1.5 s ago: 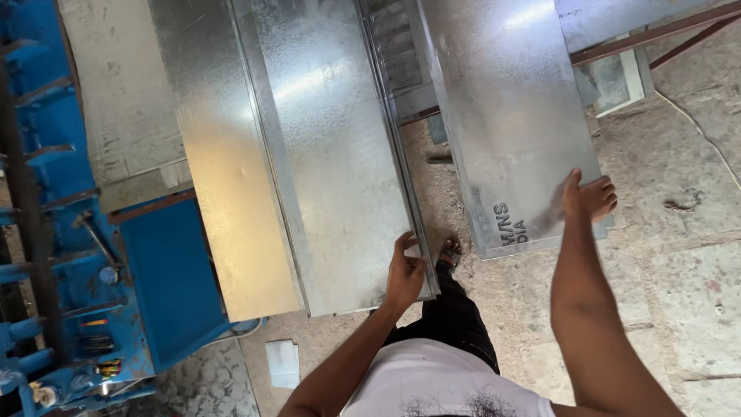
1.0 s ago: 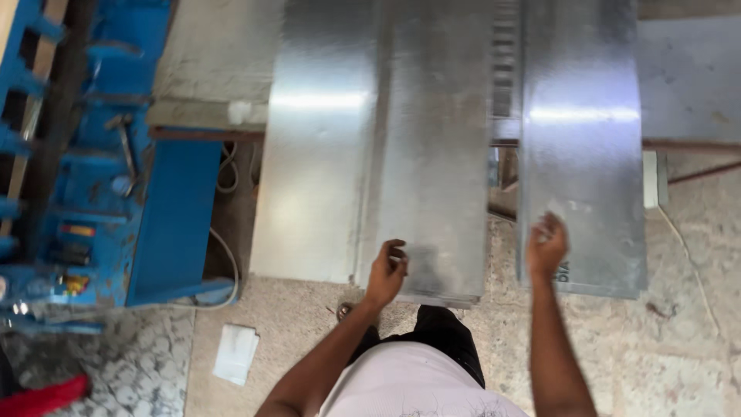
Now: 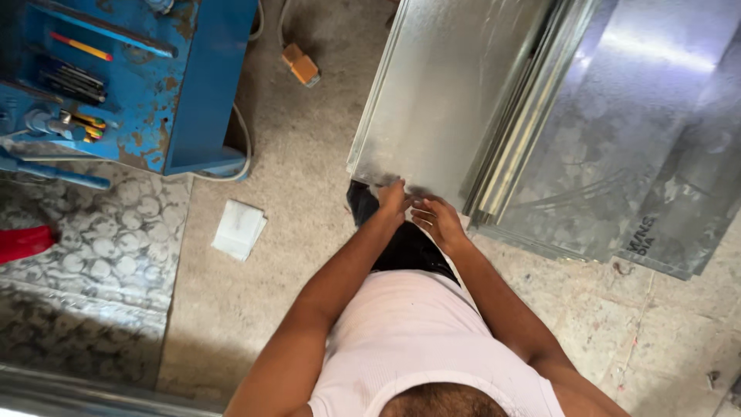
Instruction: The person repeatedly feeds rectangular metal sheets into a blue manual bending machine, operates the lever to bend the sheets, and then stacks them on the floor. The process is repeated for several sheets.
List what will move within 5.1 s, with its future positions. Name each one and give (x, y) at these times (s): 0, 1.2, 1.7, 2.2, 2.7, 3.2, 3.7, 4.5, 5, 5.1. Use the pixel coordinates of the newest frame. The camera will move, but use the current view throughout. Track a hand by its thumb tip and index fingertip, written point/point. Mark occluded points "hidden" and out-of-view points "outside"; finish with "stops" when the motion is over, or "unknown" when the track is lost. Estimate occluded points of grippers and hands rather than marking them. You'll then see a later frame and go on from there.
long galvanized metal sheet: (446, 98) (396, 9) outside outside outside outside (160, 20) outside outside outside
left hand: (403, 183)/(399, 182) (332, 169)/(329, 171) (196, 163)/(187, 166) (126, 128)/(132, 142) (177, 160)/(188, 167) (125, 155)/(133, 159) (120, 146)/(130, 150) (119, 128)/(129, 135) (106, 134)/(113, 138) (103, 135)/(108, 140)
right hand: (429, 200)/(421, 198) (382, 174)/(370, 178) (241, 170)/(248, 180) (235, 123)/(241, 126) (213, 102)/(222, 98) (214, 102)/(225, 108) (150, 91)/(152, 86) (143, 75)/(165, 83) (130, 76)/(147, 81) (129, 76)/(143, 80)

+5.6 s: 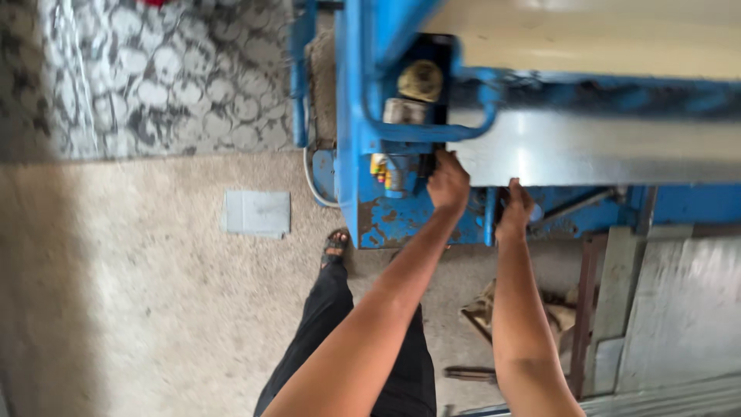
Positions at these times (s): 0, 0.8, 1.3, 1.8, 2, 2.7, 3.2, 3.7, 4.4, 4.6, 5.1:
long galvanized metal sheet: (591, 145) (667, 154) (654, 154) (636, 159) (657, 176) (721, 217) outside outside outside outside outside
left hand: (456, 155)/(447, 158) (434, 153)/(421, 156) (422, 160)/(408, 163) (420, 160)/(409, 162) (429, 157)/(417, 158) (467, 148)/(453, 146) (490, 142)/(474, 141) (493, 165)/(477, 166) (482, 293)/(473, 282) (499, 361)/(491, 348) outside
right hand: (515, 182)/(509, 183) (505, 168)/(493, 183) (501, 174)/(488, 185) (495, 176)/(484, 189) (497, 179)/(485, 191) (538, 184)/(520, 189) (550, 180)/(532, 185) (549, 190)/(533, 188) (513, 376)/(517, 373) outside outside

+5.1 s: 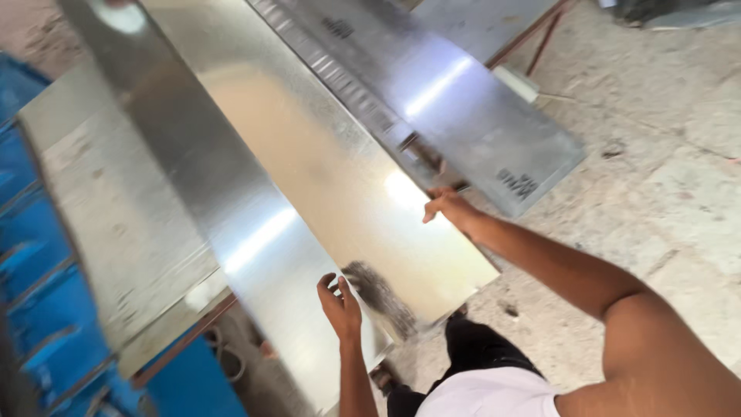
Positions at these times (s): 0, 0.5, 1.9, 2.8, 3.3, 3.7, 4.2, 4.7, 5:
long galvanized metal sheet: (313, 145) (459, 49) (476, 85) (380, 202) stops
long galvanized metal sheet: (220, 203) (220, 203) (220, 203) (220, 203) (292, 278) (291, 280) (215, 261) (210, 253) (192, 261)
left hand: (342, 278)/(332, 274) (393, 173)/(380, 169) (409, 165)/(393, 161) (281, 346)/(284, 343) (301, 347)/(302, 346) (300, 336)/(300, 340) (276, 354)/(280, 355) (265, 356)/(269, 355) (262, 361)/(267, 362)
right hand: (427, 215)/(422, 199) (540, 107)/(534, 107) (509, 131)/(540, 111) (310, 318)/(306, 307) (321, 350)/(312, 326) (321, 368)/(312, 356) outside/(286, 416) (316, 288)/(333, 267) (292, 314)/(303, 320)

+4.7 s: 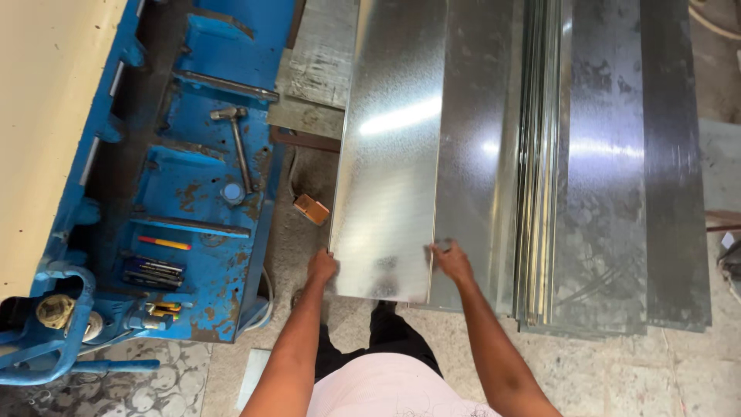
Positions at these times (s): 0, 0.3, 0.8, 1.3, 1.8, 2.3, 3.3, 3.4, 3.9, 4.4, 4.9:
long galvanized metal sheet: (391, 145) (388, 142) (322, 128) (335, 111) (325, 115) (231, 157) (192, 209) (189, 204) (201, 161) (200, 143) (196, 139)
left hand: (332, 251)/(330, 251) (329, 253)/(324, 255) (239, 235)/(226, 230) (319, 264)/(326, 275) (295, 268)/(296, 270) (202, 274)/(207, 275) (184, 282)/(182, 281) (180, 276)/(175, 276) (185, 267)/(196, 266) (190, 272)/(198, 270) (196, 271)/(203, 268)
right hand: (429, 245)/(447, 239) (410, 250)/(407, 260) (306, 244)/(311, 240) (360, 222)/(381, 204) (364, 218)/(388, 195) (287, 237)/(293, 233) (283, 232)/(286, 235) (260, 227)/(262, 227) (202, 214)/(214, 217) (208, 217)/(213, 220) (200, 221)/(207, 223)

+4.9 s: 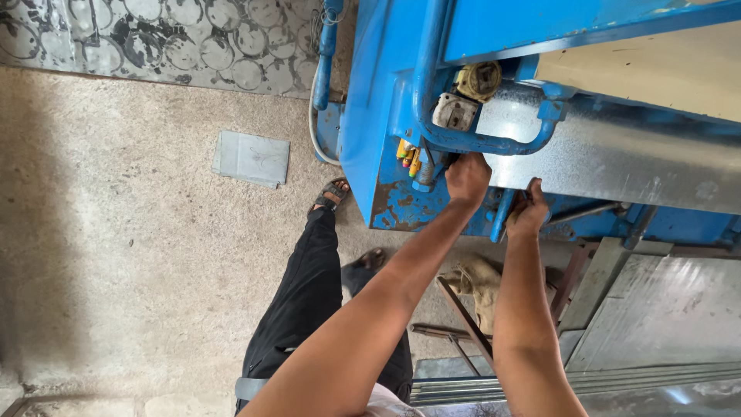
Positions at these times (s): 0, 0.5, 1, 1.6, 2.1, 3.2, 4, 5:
long galvanized metal sheet: (614, 156) (605, 154) (591, 161) (543, 156) (530, 148) (521, 140) (517, 130) (649, 187)
left hand: (476, 156)/(477, 166) (477, 158)/(477, 164) (483, 145)/(477, 141) (458, 145)/(453, 134) (455, 145)/(445, 137) (453, 148)/(441, 137) (435, 138)/(423, 128) (516, 106)/(506, 91)
right hand: (540, 180)/(527, 175) (543, 179)/(530, 172) (540, 186)/(528, 177) (523, 184)/(518, 198) (515, 182)/(509, 195) (515, 180)/(513, 193) (505, 170)/(503, 183) (545, 170)/(528, 172)

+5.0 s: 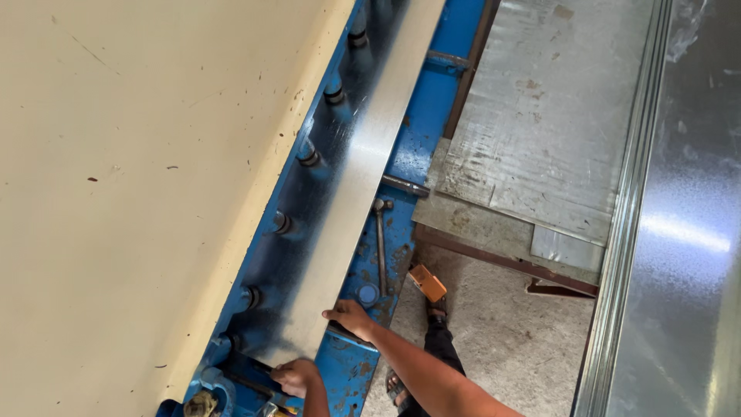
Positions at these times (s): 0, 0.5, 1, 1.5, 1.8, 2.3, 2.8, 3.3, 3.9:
long galvanized metal sheet: (353, 174) (346, 169) (339, 185) (401, 199) (470, 206) (638, 275) outside outside outside
left hand: (269, 359)/(263, 364) (272, 361)/(268, 366) (267, 361)/(267, 366) (363, 382)/(373, 385) (459, 416)/outside outside outside outside outside
right hand: (322, 311)/(331, 316) (315, 311)/(324, 316) (311, 311)/(323, 315) (391, 336)/(391, 328) (472, 392)/(470, 382) outside outside outside outside

